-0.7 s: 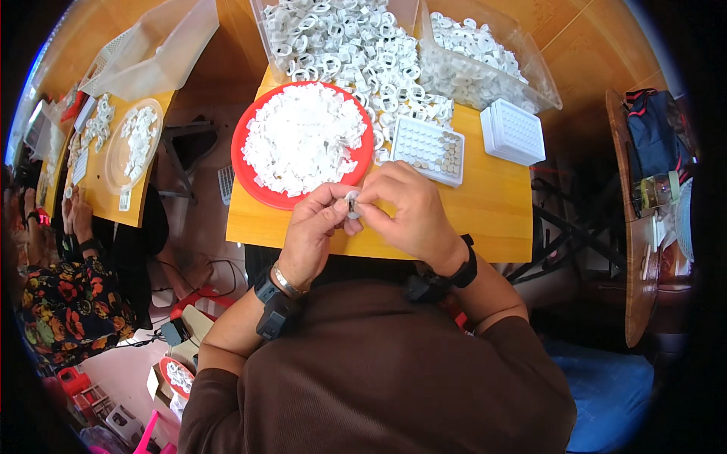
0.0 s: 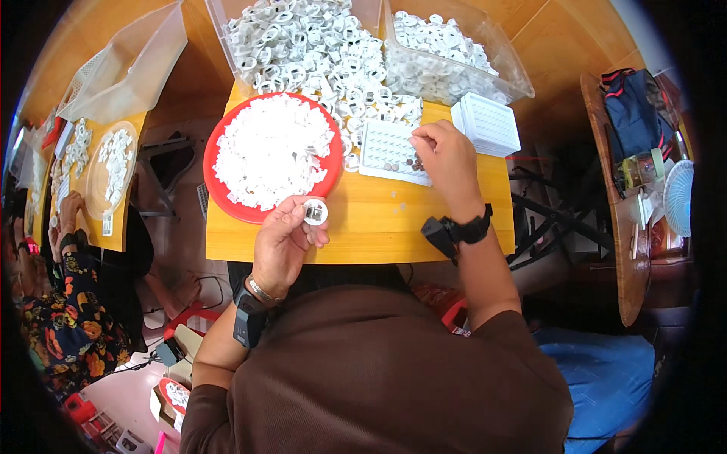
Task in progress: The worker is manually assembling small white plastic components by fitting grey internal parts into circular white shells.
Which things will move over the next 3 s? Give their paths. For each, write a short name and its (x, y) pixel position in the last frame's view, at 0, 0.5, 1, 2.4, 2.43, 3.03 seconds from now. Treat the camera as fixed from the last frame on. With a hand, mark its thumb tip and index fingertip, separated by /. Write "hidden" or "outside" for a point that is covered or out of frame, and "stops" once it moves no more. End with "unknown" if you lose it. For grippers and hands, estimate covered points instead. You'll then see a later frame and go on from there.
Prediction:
right hand: (413, 142)/(416, 141) (413, 133)/(417, 135) (352, 185)/(351, 179) (327, 211)/(332, 207) stops

